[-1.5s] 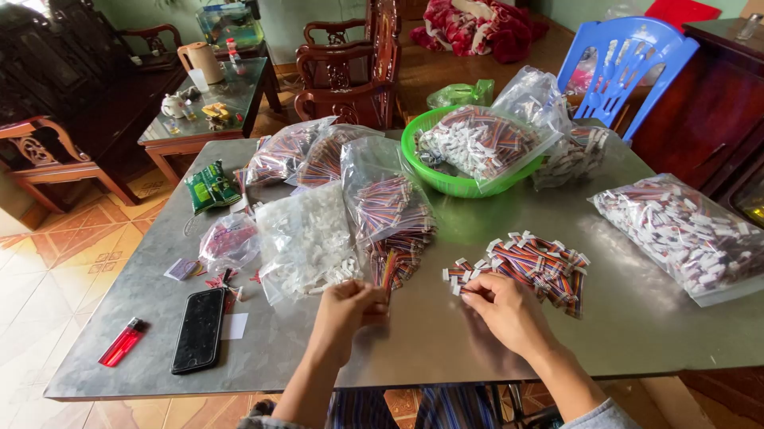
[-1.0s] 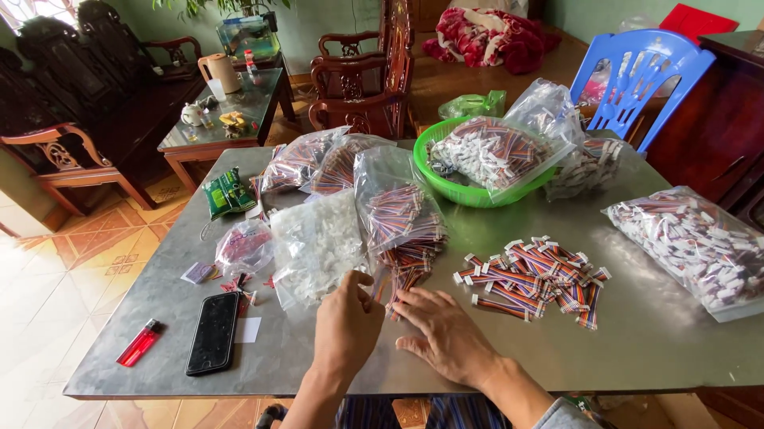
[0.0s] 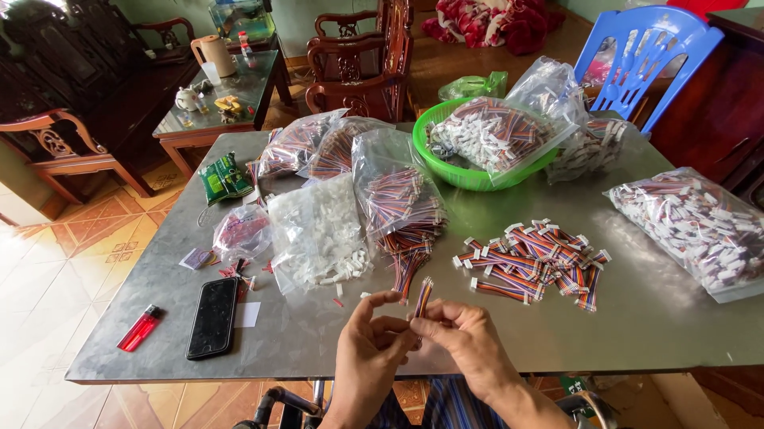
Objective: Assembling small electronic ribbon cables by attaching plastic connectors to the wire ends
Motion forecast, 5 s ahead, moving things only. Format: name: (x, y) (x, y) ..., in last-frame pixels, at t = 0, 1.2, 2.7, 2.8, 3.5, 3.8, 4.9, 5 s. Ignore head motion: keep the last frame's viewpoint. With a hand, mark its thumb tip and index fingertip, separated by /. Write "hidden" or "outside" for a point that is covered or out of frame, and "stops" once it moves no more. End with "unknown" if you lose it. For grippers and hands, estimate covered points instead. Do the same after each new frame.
multicolored ribbon cable: (420, 304) (431, 316) (419, 351) (422, 353) (429, 352) (424, 339) (446, 321) (444, 320)
small white plastic connector: (365, 294) (365, 294) (365, 294) (365, 294) (365, 294) (365, 294) (399, 313) (401, 314)
left hand: (417, 330)/(404, 301) (425, 339)/(430, 344) (419, 328)/(410, 332) (422, 328)/(415, 332) (420, 328)/(416, 337) (408, 320)/(405, 337) (402, 312)/(403, 318) (404, 316)/(405, 312)
right hand: (411, 325)/(414, 333) (428, 312)/(434, 321) (407, 340)/(413, 354) (409, 339)/(413, 353) (418, 340)/(439, 358) (413, 335)/(407, 339) (427, 319)/(431, 334) (425, 320)/(423, 330)

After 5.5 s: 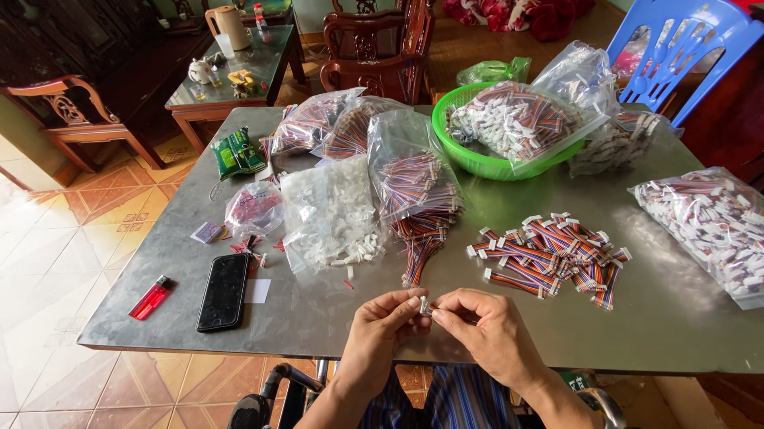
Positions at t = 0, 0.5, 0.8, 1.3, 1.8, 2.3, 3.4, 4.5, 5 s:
multicolored ribbon cable: (454, 315) (458, 320) (462, 325) (461, 321) (459, 316) (453, 318) (454, 315) (450, 322) (475, 297)
small white plastic connector: (424, 305) (427, 314) (432, 318) (429, 313) (430, 311) (427, 312) (425, 307) (425, 311) (452, 284)
left hand: (418, 302)/(428, 294) (423, 308)/(431, 305) (426, 318)/(435, 306) (427, 313)/(430, 307) (426, 312)/(432, 303) (423, 311)/(429, 303) (417, 301)/(424, 314) (420, 307)/(418, 326) (426, 290)/(403, 274)
right hand: (435, 313)/(434, 323) (435, 318)/(445, 337) (437, 320)/(443, 338) (439, 315)/(443, 327) (438, 313)/(441, 328) (433, 320)/(438, 331) (428, 312)/(430, 324) (424, 317)/(426, 333) (455, 293)/(459, 312)

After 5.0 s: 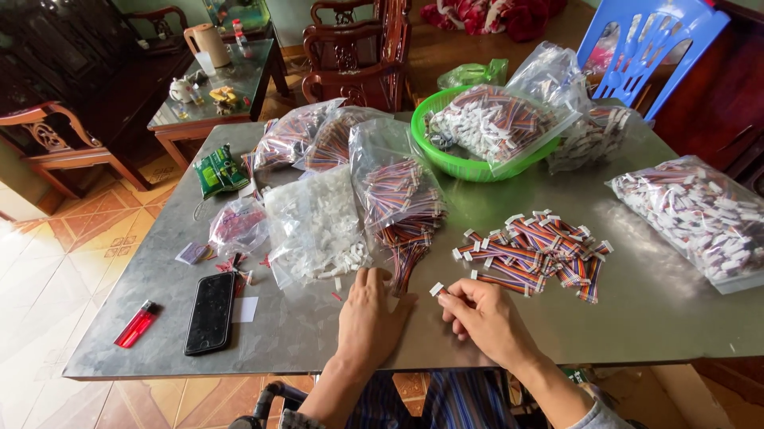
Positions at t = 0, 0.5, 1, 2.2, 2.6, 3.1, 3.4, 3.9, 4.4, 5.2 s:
multicolored ribbon cable: (460, 300) (478, 290) (489, 290) stops
multicolored ribbon cable: (401, 267) (404, 274) (432, 282) (423, 326) (425, 329) (426, 335) (430, 342) (430, 338) (434, 340) (437, 340)
small white plastic connector: (437, 288) (453, 279) (464, 276) stops
left hand: (414, 296)/(390, 282) (393, 294)/(391, 292) (433, 305)/(416, 302) (424, 311)/(420, 318) (431, 311)/(423, 320) (421, 310)/(406, 321) (420, 310)/(413, 321) (421, 311)/(410, 323) (425, 314)/(415, 323) (422, 314)/(422, 318)
right hand: (441, 297)/(446, 316) (464, 290)/(463, 300) (426, 305)/(426, 317) (414, 323)/(417, 338) (414, 326)/(410, 335) (418, 334)/(427, 347) (414, 330)/(420, 344) (416, 329)/(424, 343) (419, 323)/(428, 342) (421, 323)/(432, 341)

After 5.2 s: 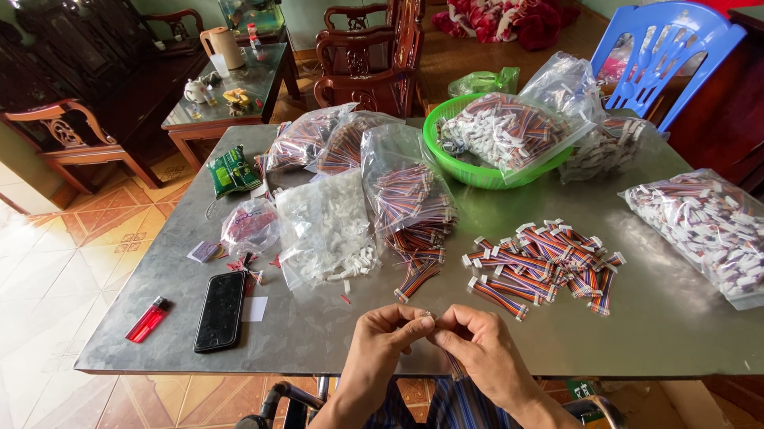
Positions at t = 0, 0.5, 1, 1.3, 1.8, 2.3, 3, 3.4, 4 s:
multicolored ribbon cable: (445, 347) (446, 346) (448, 336) (437, 336) (460, 317) (457, 325) (450, 328) (452, 329) (456, 335)
small white plastic connector: (346, 286) (346, 286) (346, 286) (346, 286) (343, 282) (414, 318) (420, 320) (421, 322) (424, 328)
left hand: (431, 320)/(431, 324) (438, 318)/(428, 324) (430, 312)/(428, 319) (421, 313)/(412, 334) (347, 284)/(344, 289) (423, 321)/(415, 312) (416, 315)/(425, 309) (418, 315)/(427, 312) (417, 329)/(428, 317)
right hand: (429, 329)/(441, 348) (433, 326)/(439, 345) (438, 324)/(449, 342) (425, 326)/(425, 341) (438, 316)/(443, 331) (436, 321)/(433, 332) (431, 327)/(433, 337) (433, 326)/(439, 340) (433, 332)/(440, 351)

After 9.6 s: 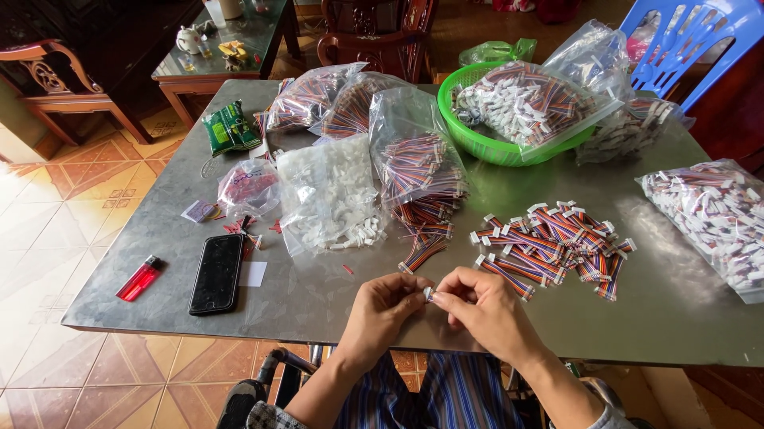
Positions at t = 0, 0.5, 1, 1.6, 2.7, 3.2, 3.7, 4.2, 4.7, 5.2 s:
left hand: (425, 294)/(430, 289) (424, 292)/(429, 289) (424, 290)/(431, 288) (426, 293)/(425, 288) (426, 299)/(430, 293) (425, 294)/(426, 283) (423, 293)/(429, 284) (423, 289)/(428, 282) (420, 280)/(426, 299) (422, 285)/(426, 305)

